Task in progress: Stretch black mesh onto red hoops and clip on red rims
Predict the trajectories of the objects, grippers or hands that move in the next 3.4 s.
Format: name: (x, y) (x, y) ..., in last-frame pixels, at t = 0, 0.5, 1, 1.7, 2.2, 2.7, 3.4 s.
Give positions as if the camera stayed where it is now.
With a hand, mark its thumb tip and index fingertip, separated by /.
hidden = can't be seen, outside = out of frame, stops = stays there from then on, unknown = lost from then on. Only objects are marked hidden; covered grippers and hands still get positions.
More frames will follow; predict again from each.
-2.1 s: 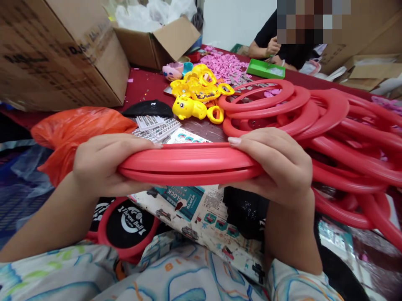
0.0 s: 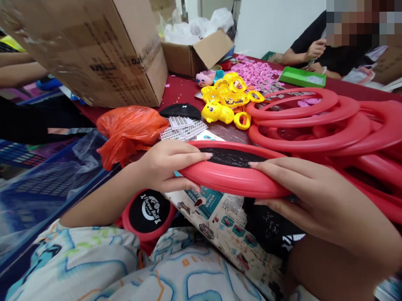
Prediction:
red hoop with black mesh: (231, 166) (232, 167) (222, 163) (216, 161) (211, 159) (218, 171) (212, 185)
left hand: (199, 188)/(211, 156) (216, 201)/(220, 165) (216, 193)/(220, 173) (207, 191)/(206, 166) (201, 189)/(203, 161) (160, 181)/(179, 151) (165, 198)/(175, 164)
right hand: (265, 189)/(251, 167) (231, 198)/(233, 167) (227, 195)/(225, 172) (209, 190)/(213, 167) (210, 181)/(207, 162) (261, 199)/(262, 172) (259, 207)/(254, 194)

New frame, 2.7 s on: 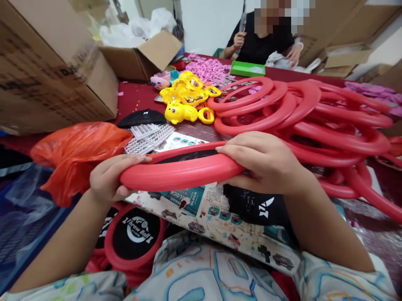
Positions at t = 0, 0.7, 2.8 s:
red hoop with black mesh: (183, 165) (182, 180) (198, 177)
left hand: (126, 193)/(143, 157) (138, 208)/(142, 171) (183, 200)/(185, 160)
right hand: (222, 177)/(220, 154) (225, 185)/(221, 175) (215, 191)/(209, 180)

